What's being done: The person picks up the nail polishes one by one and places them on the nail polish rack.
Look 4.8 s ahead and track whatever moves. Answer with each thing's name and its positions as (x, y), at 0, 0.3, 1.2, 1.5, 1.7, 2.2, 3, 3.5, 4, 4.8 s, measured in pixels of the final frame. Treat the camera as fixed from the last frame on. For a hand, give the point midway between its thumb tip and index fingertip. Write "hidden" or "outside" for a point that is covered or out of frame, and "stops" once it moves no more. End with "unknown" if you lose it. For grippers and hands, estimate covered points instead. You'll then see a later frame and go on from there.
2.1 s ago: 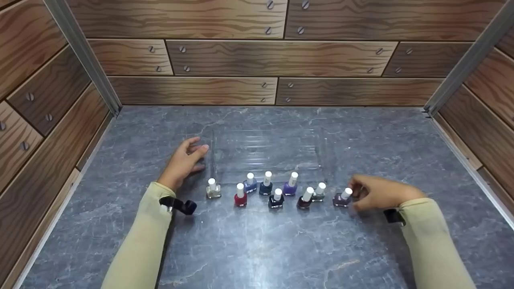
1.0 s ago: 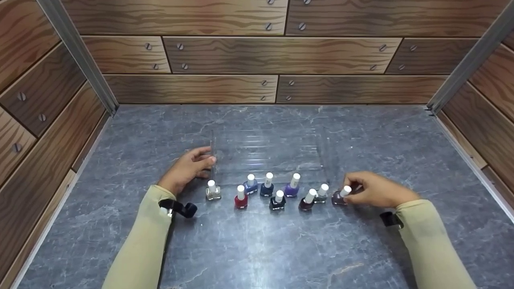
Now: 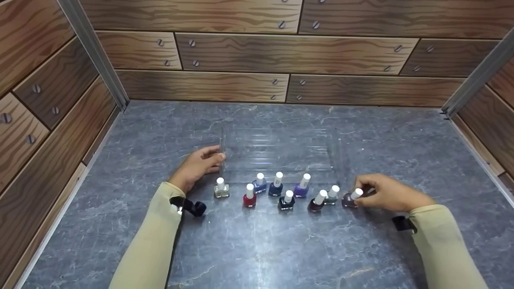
plum nail polish bottle: (352, 198) (351, 198) (351, 198) (350, 198) (349, 198) (350, 198) (355, 157) (346, 128) (334, 135) (336, 132)
left hand: (232, 155) (233, 153) (234, 152) (234, 151) (234, 151) (232, 147) (238, 148) (240, 147) (239, 150) (240, 153)
right hand: (361, 204) (360, 204) (360, 203) (358, 203) (359, 204) (359, 204) (360, 164) (351, 133) (341, 139) (348, 130)

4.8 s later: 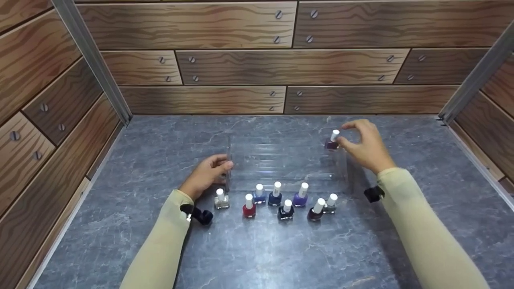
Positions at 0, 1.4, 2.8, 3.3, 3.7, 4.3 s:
right hand: (345, 139) (346, 204) (339, 209) stops

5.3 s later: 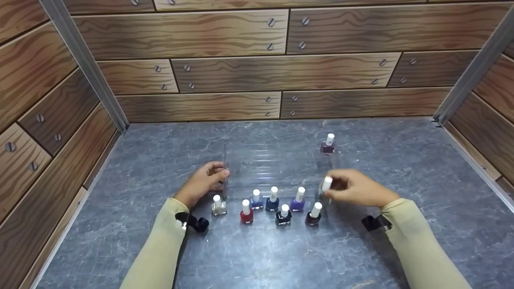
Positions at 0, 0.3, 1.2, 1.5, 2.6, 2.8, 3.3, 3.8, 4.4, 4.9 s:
gray-green nail polish bottle: (324, 188) (326, 170) (330, 168) (327, 169) (305, 150) (294, 146) (285, 141) (281, 144) stops
right hand: (328, 196) (329, 175) (332, 170) (329, 173) (309, 154) (297, 149) (289, 144) (285, 149) (312, 147) (325, 180)

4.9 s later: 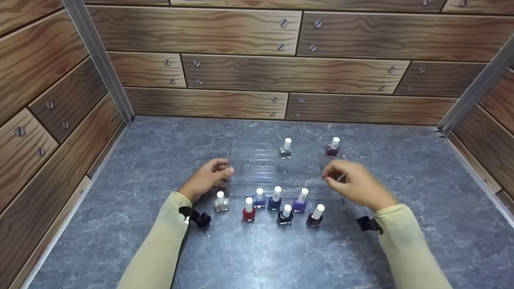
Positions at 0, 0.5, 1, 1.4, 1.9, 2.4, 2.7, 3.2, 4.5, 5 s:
dark maroon nail polish bottle: (316, 216) (316, 216) (315, 216) (316, 216) (316, 214) (315, 214) (316, 214) (316, 214) (312, 214) (316, 205)
right hand: (328, 183) (331, 208) (323, 222) (321, 223) (323, 221) (324, 220) (324, 220) (323, 220) (319, 219) (322, 213)

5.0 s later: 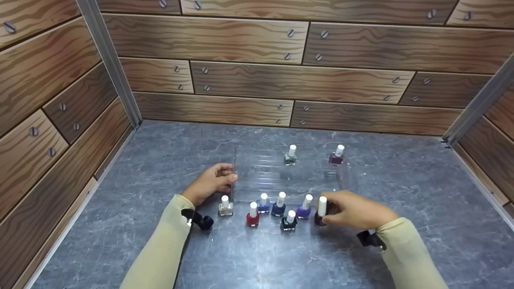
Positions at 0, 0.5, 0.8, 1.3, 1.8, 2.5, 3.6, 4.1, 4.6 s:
dark maroon nail polish bottle: (320, 212) (329, 181) (331, 173) (331, 168) (319, 147) (264, 141) (244, 148) stops
right hand: (326, 220) (331, 190) (333, 179) (335, 173) (322, 156) (272, 148) (250, 154) (274, 145) (333, 166)

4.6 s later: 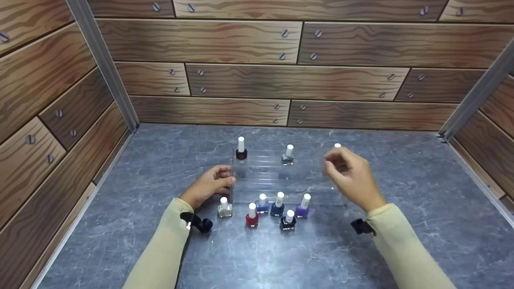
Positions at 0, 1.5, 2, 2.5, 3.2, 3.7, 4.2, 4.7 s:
violet nail polish bottle: (303, 207) (302, 207) (302, 207) (306, 209) (308, 210) (309, 211) (310, 212) (314, 209)
right hand: (330, 165) (309, 207) (308, 213) (312, 216) (314, 217) (315, 217) stops

